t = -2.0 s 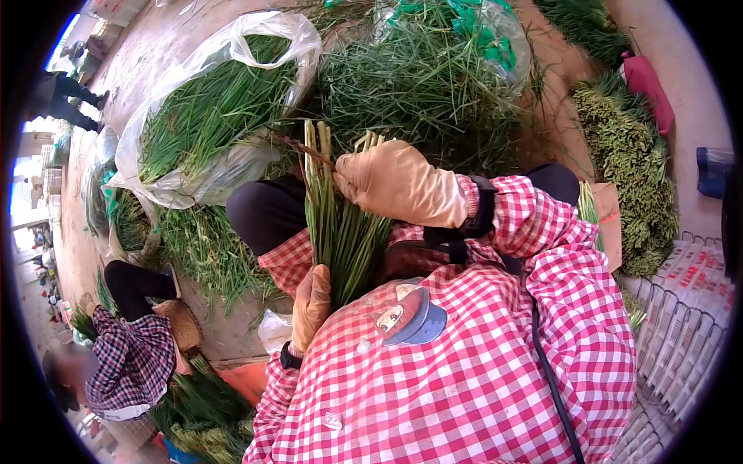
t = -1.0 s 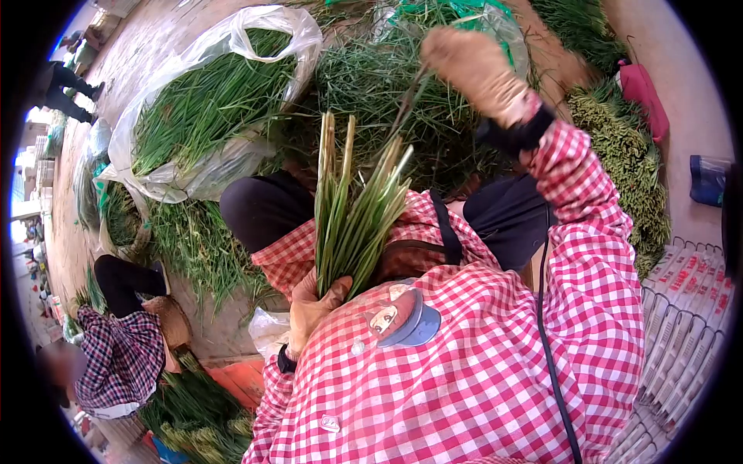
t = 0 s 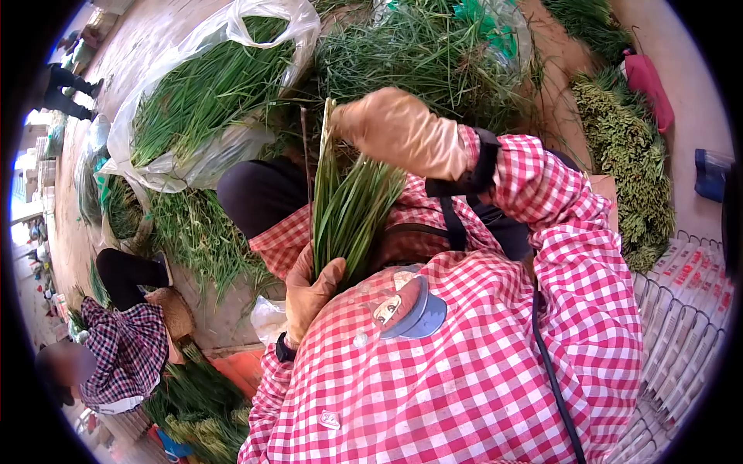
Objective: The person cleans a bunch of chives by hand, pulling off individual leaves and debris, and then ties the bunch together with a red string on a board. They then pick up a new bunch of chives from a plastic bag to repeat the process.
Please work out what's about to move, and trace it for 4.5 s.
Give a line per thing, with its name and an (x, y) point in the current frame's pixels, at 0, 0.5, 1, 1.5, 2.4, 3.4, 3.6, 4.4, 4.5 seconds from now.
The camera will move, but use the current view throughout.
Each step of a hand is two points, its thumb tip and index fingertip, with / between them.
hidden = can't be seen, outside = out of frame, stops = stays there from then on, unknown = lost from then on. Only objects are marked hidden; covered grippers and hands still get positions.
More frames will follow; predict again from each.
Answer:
thin brown stem: (306, 160) (299, 164) (345, 77) hidden hidden hidden hidden hidden hidden
left hand: (333, 258)/(337, 240) (312, 253)/(334, 245) (327, 251)/(334, 234) (335, 262)/(340, 243) (315, 253)/(332, 246) (344, 272)/(339, 237) (333, 269)/(334, 238) (331, 273)/(340, 255) (331, 281)/(335, 251)
right hand: (336, 130)/(338, 127) (345, 85)/(314, 39) (395, 29)/(372, 26) (326, 167)/(337, 153) (338, 121)/(339, 106) (349, 121)/(352, 118) (389, 66)/(404, 60) (339, 185)/(339, 177) (334, 160)/(344, 156)

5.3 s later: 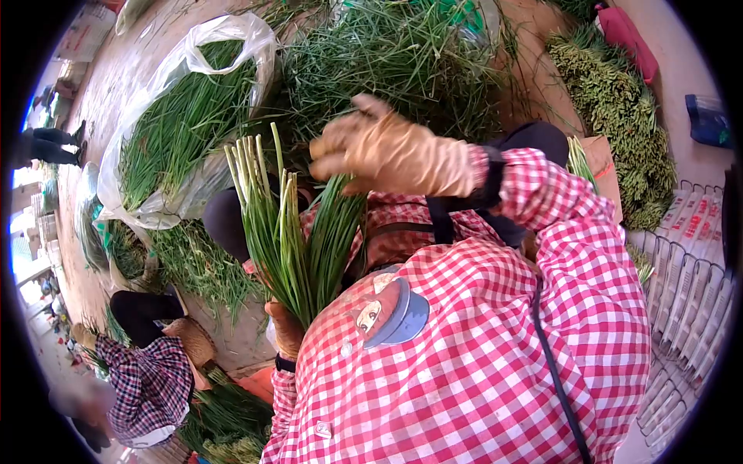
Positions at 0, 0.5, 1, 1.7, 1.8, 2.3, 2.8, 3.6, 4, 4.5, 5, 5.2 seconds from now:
bunch of green chives: (300, 246) (299, 240) (308, 224) (341, 204) (338, 195) (308, 225) (302, 237) (292, 235) (283, 239) (296, 228) (296, 230) (283, 241)
long single chive stalk: hidden hidden hidden (269, 82) (267, 67) (261, 113) (247, 113) (222, 128) (209, 129) (256, 110) (271, 110) (361, 70)
left hand: (279, 311)/(291, 275) (280, 311)/(289, 279) (319, 285)/(318, 261) (323, 271)/(324, 225) (332, 269)/(341, 236) (325, 292)/(327, 264) (325, 305)/(317, 288) (302, 307)/(293, 288) (282, 304)/(294, 295) (308, 294)/(308, 278) (293, 287)/(306, 270) (269, 280)/(301, 256)
right hand: (349, 177)/(327, 164) (396, 161)/(401, 167) (327, 134)/(306, 170) (298, 108)/(249, 169) (297, 97)/(245, 155) (367, 59)/(353, 47) (364, 90)/(368, 91) (382, 52)/(381, 45) (359, 218)/(353, 210) (387, 86)/(384, 69) (245, 57)/(245, 77) outside

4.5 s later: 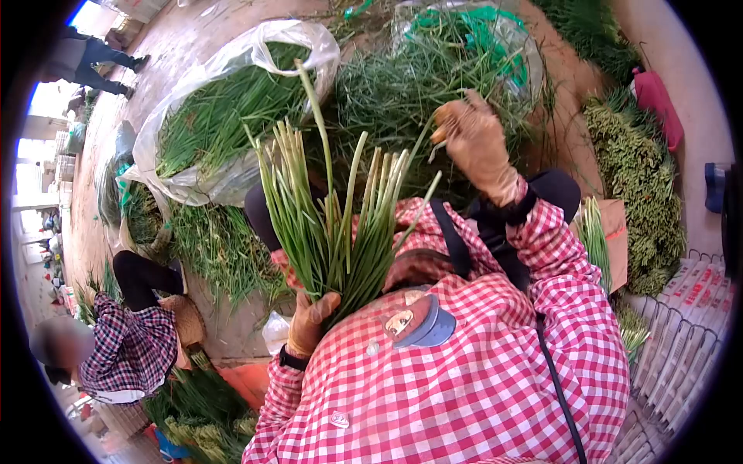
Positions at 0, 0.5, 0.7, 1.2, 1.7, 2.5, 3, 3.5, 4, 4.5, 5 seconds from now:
bunch of green chives: (332, 234) (336, 235) (322, 241) (322, 244) (336, 231) (354, 236) (357, 247) (344, 253) (347, 255) (335, 256) (341, 254)
long single chive stalk: (319, 118) (355, 125) (438, 112) (341, 217) (339, 211) (335, 200) (333, 164) (324, 184) (305, 219) (317, 222) (328, 225)
left hand: (330, 296)/(332, 282) (322, 285)/(335, 274) (303, 273)/(334, 260) (319, 282)/(326, 279) (346, 286)/(349, 277) (352, 285)/(352, 265) (340, 291)/(347, 270) (331, 293)/(337, 273) (331, 292)/(338, 272) (321, 289)/(334, 274) (323, 289)/(329, 276)
right hand: (441, 125)/(442, 110) (346, 73)/(338, 89) outside (350, 214)/(341, 194) (371, 238)/(368, 215) (336, 196)/(324, 156) (340, 132)/(333, 126) (338, 171)/(322, 158) (324, 217)/(335, 208) (393, 59)/(403, 47) (337, 220)/(326, 201)

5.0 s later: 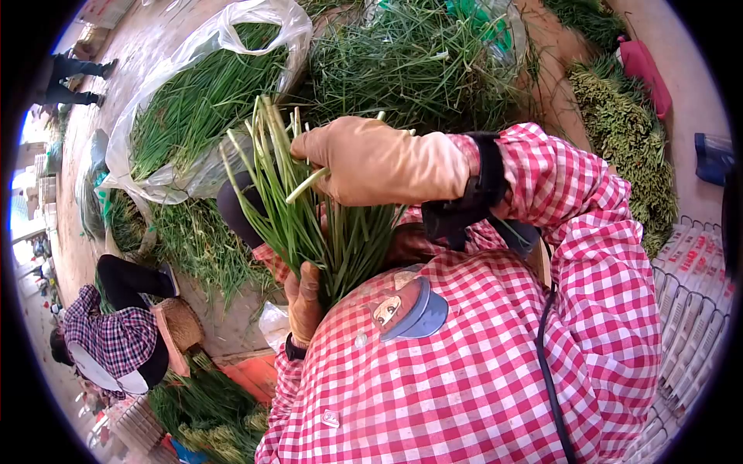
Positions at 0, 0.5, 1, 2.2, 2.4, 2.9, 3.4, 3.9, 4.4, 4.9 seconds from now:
bunch of green chives: (325, 226) (332, 224) (337, 222) (304, 207) (303, 203) (307, 202) (280, 191) (407, 77) (452, 138) (416, 179)
long single chive stalk: (306, 184) (347, 32) (329, 106) hidden hidden hidden hidden hidden hidden hidden
left hand: (307, 267)/(313, 253) (310, 278)/(319, 270) (313, 279)/(319, 271) (314, 252)/(309, 232) (295, 243)/(302, 224) (296, 249)/(305, 220) (312, 239)/(329, 214) (357, 229)/(336, 157) (379, 169)/(360, 132) (324, 267)/(326, 277)
right hand: (316, 178)/(303, 157) (343, 39)/(343, 25) (328, 136)/(328, 135) (296, 176)/(281, 159) (304, 172)/(293, 158) (328, 134)/(304, 147) (300, 159)/(288, 169) (369, 69)/(351, 83) (435, 175)/(418, 168) (420, 183)/(374, 184)

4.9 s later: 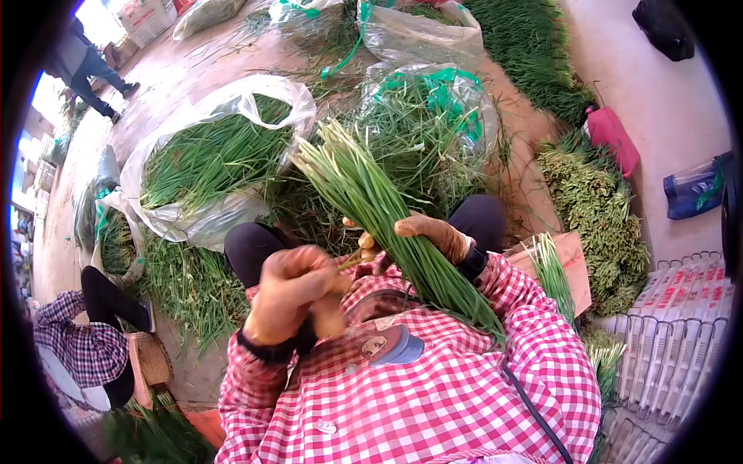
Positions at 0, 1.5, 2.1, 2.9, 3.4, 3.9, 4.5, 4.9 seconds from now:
bunch of green chives: (395, 226) (342, 262) (358, 262) (351, 225) (398, 229) (408, 243) (391, 245) (273, 147)
left hand: (324, 272)/(324, 282) (187, 254)/(186, 235) (233, 195)/(249, 211) (293, 173)/(332, 132) (353, 187)/(386, 151) (366, 184)/(379, 166) (343, 180)/(339, 168) (157, 90)/(174, 75)
right hand: (398, 226)/(363, 232) (352, 287)/(335, 262) (373, 295)/(360, 265) (371, 275)/(347, 275) (293, 119)/(275, 95) (340, 140)/(336, 127) (352, 192)/(361, 184) (410, 217)/(412, 204)

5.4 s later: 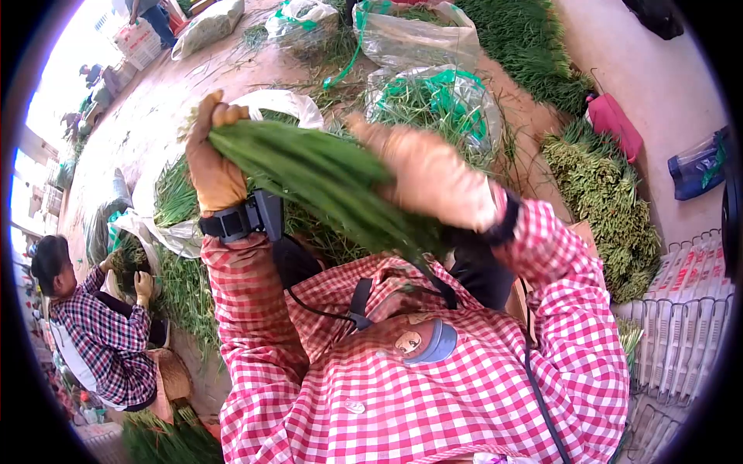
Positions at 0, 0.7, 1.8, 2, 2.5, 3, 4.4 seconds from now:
bunch of green chives: (319, 180) (325, 146) (282, 230) (296, 230) (294, 230) (277, 232) (231, 223)
left hand: (204, 105)/(217, 97) (167, 126)/(177, 121) (390, 255)/(399, 233) (403, 269)/(406, 241) (402, 264)/(407, 248) (376, 264)/(390, 243) (279, 214)/(275, 201)
right hand: (400, 157)/(388, 104) (463, 120)/(466, 96) (318, 247)/(333, 225) (322, 239)/(335, 216) (325, 237)/(342, 230) (289, 277)/(307, 267) (328, 168)/(335, 149)

